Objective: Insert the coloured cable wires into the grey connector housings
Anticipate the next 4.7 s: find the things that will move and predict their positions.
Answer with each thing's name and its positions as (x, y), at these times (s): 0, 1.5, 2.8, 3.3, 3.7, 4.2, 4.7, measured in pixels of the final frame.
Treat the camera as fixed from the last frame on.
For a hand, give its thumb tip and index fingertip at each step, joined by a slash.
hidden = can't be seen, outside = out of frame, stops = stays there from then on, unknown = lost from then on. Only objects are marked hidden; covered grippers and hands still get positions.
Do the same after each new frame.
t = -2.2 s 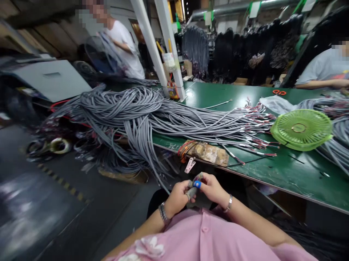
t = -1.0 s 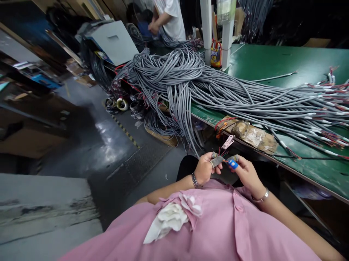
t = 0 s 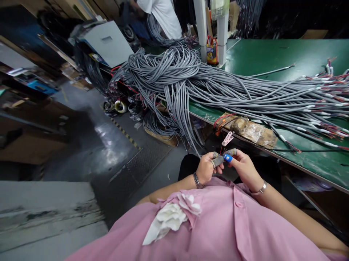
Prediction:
grey cable end with coloured wires: (218, 161) (215, 161) (213, 161) (211, 153) (216, 153) (214, 158) (216, 154)
left hand: (223, 157)/(221, 164) (220, 158)/(217, 164) (217, 159)/(214, 165) (217, 153)/(215, 156) (220, 152)/(220, 156) (219, 156)/(217, 160) (220, 152)/(218, 155)
right hand: (226, 157)/(225, 156) (230, 149)/(229, 147) (234, 149)/(232, 151) (231, 137)/(226, 143) (235, 132)/(227, 136) (238, 133)/(226, 140) (235, 133)/(224, 139)

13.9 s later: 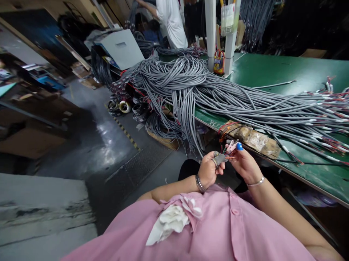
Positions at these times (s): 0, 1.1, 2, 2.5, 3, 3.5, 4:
grey cable end with coloured wires: (219, 159) (220, 159) (217, 165) (218, 168) (219, 159) (221, 159) (217, 165)
left hand: (223, 156)/(221, 161) (224, 157)/(223, 160) (221, 161)/(218, 167) (223, 164)/(221, 170) (224, 156)/(222, 163) (226, 157)/(223, 162) (222, 164)/(220, 168)
right hand: (238, 144)/(231, 145) (239, 144)/(233, 144) (227, 159)/(225, 159) (226, 160)/(226, 162) (240, 142)/(231, 148) (241, 142)/(232, 147) (231, 156)/(227, 154)

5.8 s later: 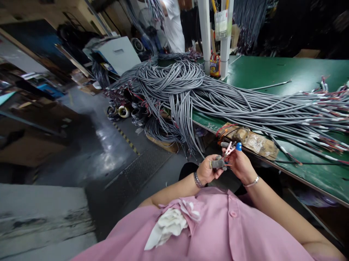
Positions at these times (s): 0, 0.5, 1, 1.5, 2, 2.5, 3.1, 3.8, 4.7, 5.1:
grey cable end with coloured wires: (218, 164) (218, 162) (218, 171) (223, 180) (221, 176) (221, 176) (213, 170) (214, 168) (220, 164) (216, 166)
left hand: (223, 161)/(221, 164) (223, 161)/(222, 165) (224, 168)/(221, 173) (231, 182)/(225, 184) (227, 174)/(226, 180) (227, 175)/(226, 182) (218, 166)/(218, 172) (217, 164)/(217, 171) (225, 160)/(225, 167) (221, 162)/(222, 169)
right hand: (238, 143)/(226, 148) (237, 142)/(228, 147) (238, 152)/(227, 160) (226, 173)/(230, 175) (234, 171)/(230, 171) (225, 169)/(226, 171) (220, 163)/(220, 164) (221, 162)/(222, 165) (238, 144)/(230, 151) (236, 145)/(229, 149)

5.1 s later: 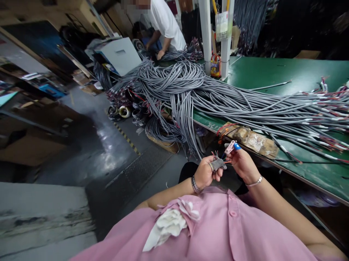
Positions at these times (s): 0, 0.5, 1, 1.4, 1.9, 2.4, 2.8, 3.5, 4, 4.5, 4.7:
left hand: (222, 160)/(223, 167) (224, 157)/(225, 163) (223, 162)/(223, 168) (222, 157)/(223, 163) (223, 157)/(223, 163) (225, 167)/(224, 173) (226, 167)/(224, 174) (221, 164)/(220, 172) (221, 166)/(220, 173) (223, 166)/(222, 172) (225, 162)/(226, 167)
right hand: (237, 143)/(230, 148) (238, 143)/(229, 148) (241, 143)/(230, 149) (236, 147)/(233, 152) (238, 143)/(229, 148) (228, 161)/(227, 164) (228, 162)/(227, 167) (223, 162)/(224, 164) (229, 157)/(228, 161) (239, 148)/(235, 154) (237, 146)/(230, 151)

